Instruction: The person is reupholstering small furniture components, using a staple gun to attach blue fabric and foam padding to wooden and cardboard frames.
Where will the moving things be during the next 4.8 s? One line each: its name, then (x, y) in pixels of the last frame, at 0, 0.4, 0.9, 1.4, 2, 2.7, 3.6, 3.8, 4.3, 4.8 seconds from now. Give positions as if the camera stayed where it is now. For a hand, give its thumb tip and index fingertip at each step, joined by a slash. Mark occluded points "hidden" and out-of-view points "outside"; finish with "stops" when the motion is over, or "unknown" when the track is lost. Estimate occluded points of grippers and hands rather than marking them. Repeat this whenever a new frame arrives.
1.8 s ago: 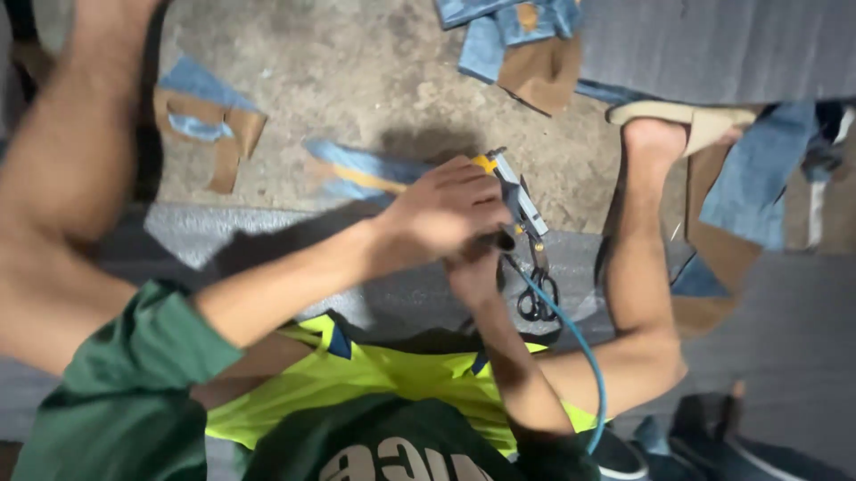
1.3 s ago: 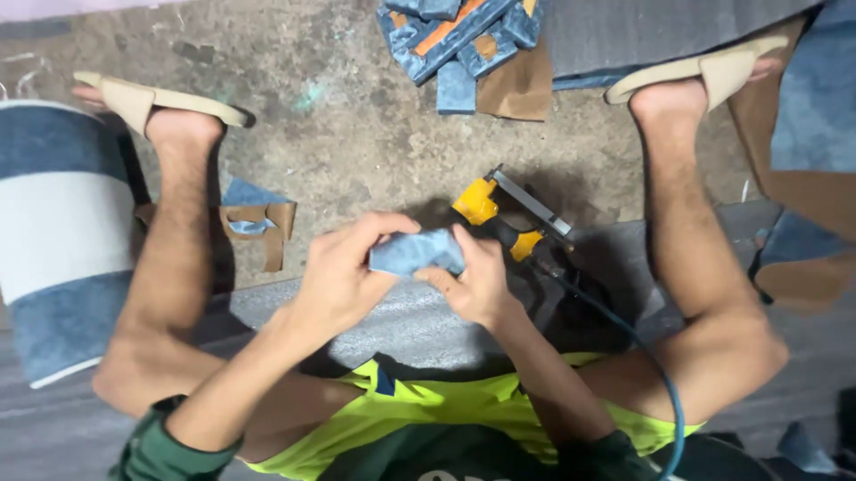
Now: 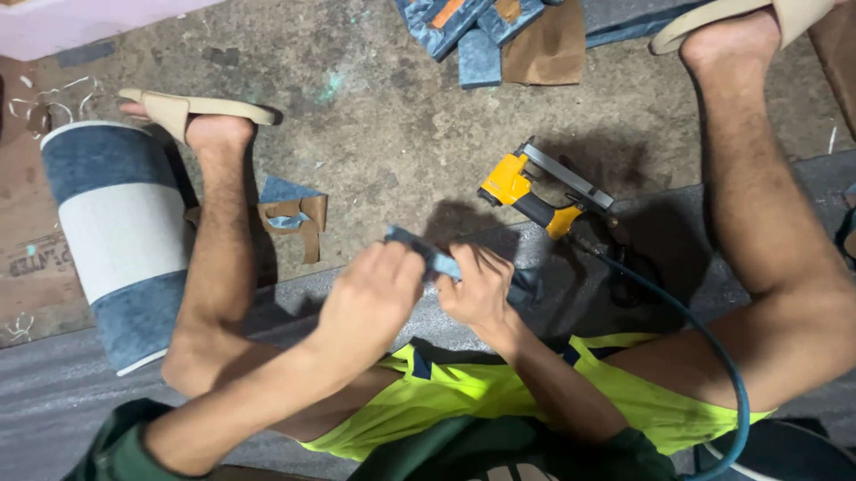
blue fabric-wrapped board with yellow stripe: (435, 259) (443, 246) (452, 237) (473, 220) (489, 207) (514, 218) (358, 204) (361, 172) (392, 158) (404, 150)
yellow pneumatic staple gun: (538, 192) (538, 192) (538, 192) (538, 192) (538, 192) (538, 192) (538, 175) (554, 159) (514, 173) (503, 166)
left hand: (414, 289)/(412, 271) (425, 264)/(422, 246) (447, 260)/(436, 251) (463, 246)/(454, 226) (476, 251)/(477, 233) (498, 229)/(472, 196) (462, 200)/(447, 166) (463, 190)/(446, 142) (455, 186)/(456, 146) (460, 141)/(460, 140)
right hand: (447, 265)/(451, 248) (457, 259)/(467, 241) (452, 251)/(472, 231) (470, 240)/(496, 213) (487, 224)/(513, 196) (533, 213)/(531, 194) (535, 223)/(541, 161) (561, 183)/(549, 144) (511, 194)/(511, 189) (497, 190)/(511, 185)

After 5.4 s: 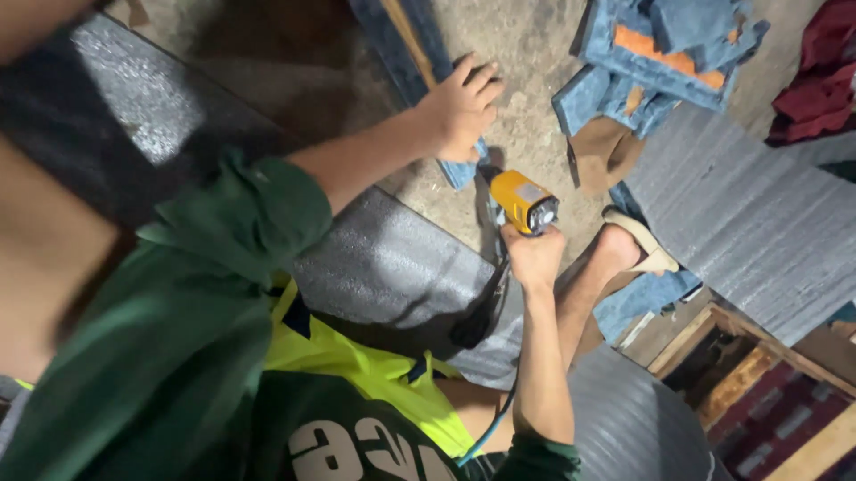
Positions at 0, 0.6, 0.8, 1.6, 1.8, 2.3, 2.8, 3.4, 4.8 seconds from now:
blue fabric-wrapped board with yellow stripe: (420, 64) (400, 62) (387, 45) (535, 217) (409, 281) (364, 287) (362, 283) (554, 331) (398, 117)
yellow pneumatic staple gun: (519, 204) (501, 174) (525, 200) (542, 273) (542, 273) (542, 273) (542, 273) (542, 273) (541, 243)
left hand: (473, 159)/(484, 105) (459, 128)/(466, 119) (421, 141)/(453, 116) (530, 231)/(532, 189) (412, 297)/(448, 278) (368, 305)/(396, 286) (400, 312)/(411, 291) (523, 321)/(536, 290) (465, 196)/(465, 186)
right hand: (510, 225)/(514, 224) (495, 201)/(497, 202) (518, 218)/(544, 201) (414, 315)/(427, 288) (500, 331)/(495, 298) (433, 335)/(428, 322) (440, 320)/(448, 318) (586, 353)/(611, 362) (516, 261)/(525, 252)

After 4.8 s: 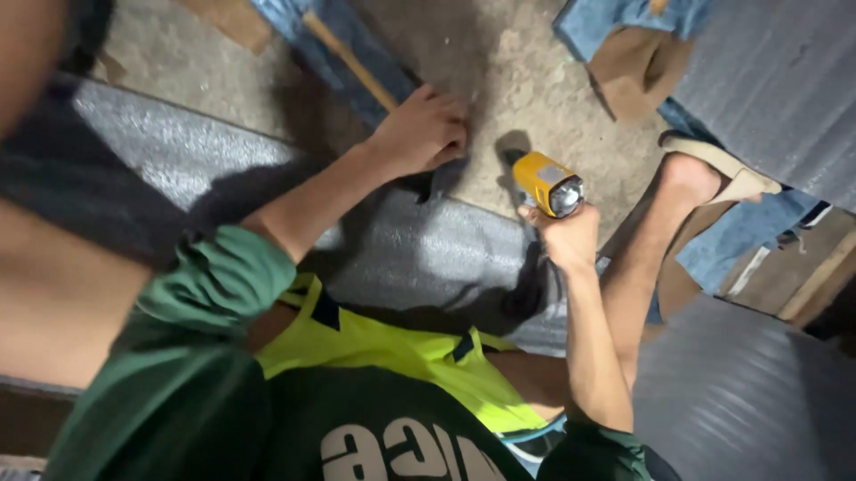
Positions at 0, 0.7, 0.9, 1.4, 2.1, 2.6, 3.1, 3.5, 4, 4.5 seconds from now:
blue fabric-wrapped board with yellow stripe: (368, 87) (383, 85) (384, 78) (357, 86) (381, 114) (573, 352) (519, 320) (498, 337) (493, 325) (530, 325)
yellow pneumatic staple gun: (547, 187) (505, 181) (501, 175) (542, 193) (571, 244) stops
left hand: (456, 153)/(454, 143) (451, 146)/(473, 131) (452, 142)/(473, 130) (410, 196)/(422, 191) (440, 219)/(458, 208) (630, 449)/(683, 437) (610, 367)/(575, 335) (538, 360)/(536, 333) (471, 331)/(501, 309) (561, 361)/(574, 340)
right hand: (525, 211)/(535, 201) (500, 206)/(503, 193) (498, 201)/(505, 186) (520, 202)/(547, 181) (442, 255)/(450, 241) (510, 311)/(519, 295) (474, 294)/(483, 281) (462, 321)/(481, 298) (455, 306)/(493, 288) (485, 306)/(517, 286)

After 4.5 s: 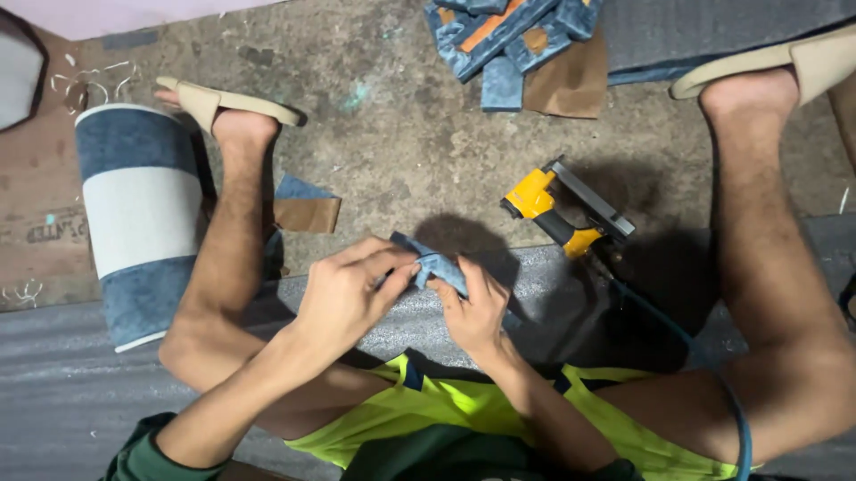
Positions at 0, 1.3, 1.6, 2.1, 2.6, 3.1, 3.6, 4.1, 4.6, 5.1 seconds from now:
blue fabric-wrapped board with yellow stripe: (436, 270) (505, 266) (513, 257) (517, 234) (532, 199) (424, 202) (436, 185) (445, 181) (438, 186) (469, 232)
yellow pneumatic staple gun: (562, 208) (562, 208) (562, 208) (562, 208) (562, 208) (561, 172) (507, 204) (507, 196) (517, 184) (568, 199)
left hand: (411, 272)/(413, 257) (472, 282)/(470, 262) (485, 292)/(481, 286) (483, 271)/(471, 241) (520, 200)/(515, 192) (480, 218)/(469, 168) (474, 209)/(482, 173) (476, 199)/(480, 172) (465, 195)/(468, 167) (451, 276)/(466, 223)
right hand: (433, 277)/(454, 256) (512, 260)/(523, 227) (520, 261)/(528, 227) (523, 245)/(540, 210) (553, 229)/(583, 167) (576, 181)/(584, 163) (525, 222)/(528, 215) (517, 213)/(528, 208) (512, 208)/(522, 197) (511, 244)/(526, 215)

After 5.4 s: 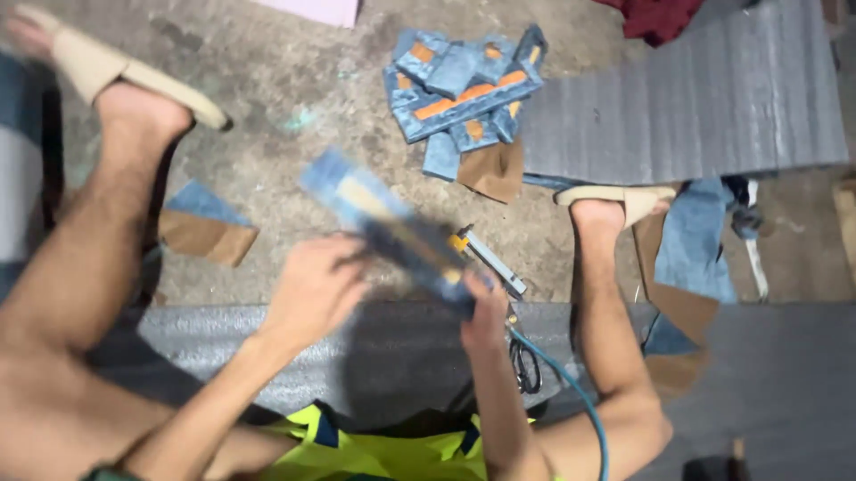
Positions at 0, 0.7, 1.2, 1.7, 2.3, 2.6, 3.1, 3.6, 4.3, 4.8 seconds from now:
blue fabric-wrapped board with yellow stripe: (397, 232) (473, 41) stops
yellow pneumatic staple gun: (487, 262) (488, 268) (509, 240) stops
orange wooden plank: hidden hidden hidden hidden (524, 156) (531, 157) (526, 180) (345, 263) (350, 259) (361, 221)
brown-backed rectangular fabric piece: hidden hidden hidden hidden hidden hidden (495, 171) (342, 238) (351, 246) (362, 222)
gray foam sheet: (682, 114) (682, 114) (682, 114) (610, 68) (665, 103) stops
left hand: (363, 293)/(363, 268) (355, 326)/(359, 310) (400, 292)/(393, 293) (393, 290)/(387, 289) (393, 282)/(386, 286) (395, 282)/(390, 282) (409, 276)/(400, 275) (290, 261)/(273, 234) (286, 250)/(255, 247) (285, 231)/(271, 230)
right hand: (468, 271)/(466, 261) (478, 294)/(497, 271) (564, 134)/(571, 139) (525, 144)/(559, 117) (530, 148)/(531, 124) (538, 149)/(537, 121) (537, 187)/(532, 144) (350, 297)/(337, 244) (449, 262)/(462, 252) (471, 208)/(479, 203)

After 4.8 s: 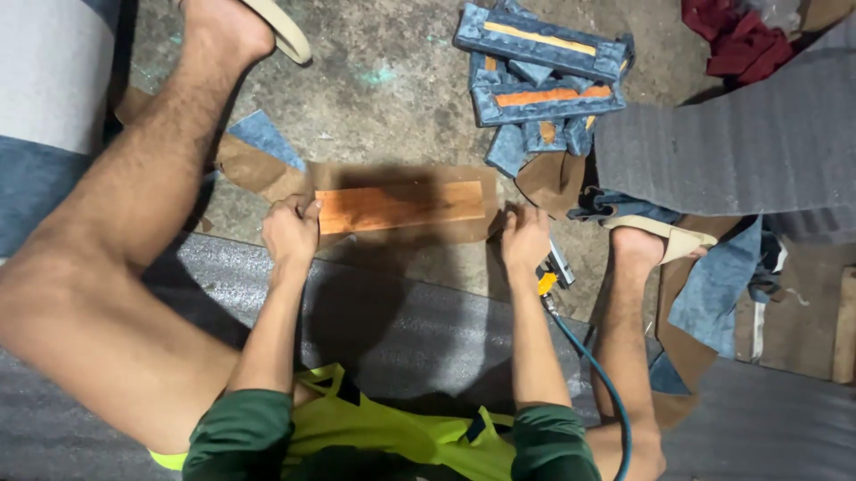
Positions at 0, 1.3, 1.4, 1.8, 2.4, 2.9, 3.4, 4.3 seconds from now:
orange wooden plank: (399, 206) (403, 205) (403, 205) (394, 209) (393, 207) (396, 209) (435, 228) (439, 222)
brown-backed rectangular fabric piece: (399, 207) (402, 210) (402, 209) (393, 212) (390, 210) (392, 212) (433, 230) (429, 228)
left hand: (321, 201)/(307, 197) (303, 186)/(287, 179) (309, 201)/(291, 191) (306, 198)/(291, 197) (302, 197)/(292, 193) (304, 198)/(295, 193) (345, 215)/(336, 209) (330, 224)/(323, 216)
right hand: (510, 214)/(519, 210) (499, 224)/(506, 223) (499, 225)/(507, 224) (514, 225)/(525, 226) (487, 232)/(506, 234) (485, 231)/(504, 223) (525, 249)/(535, 247) (447, 243)/(442, 204)

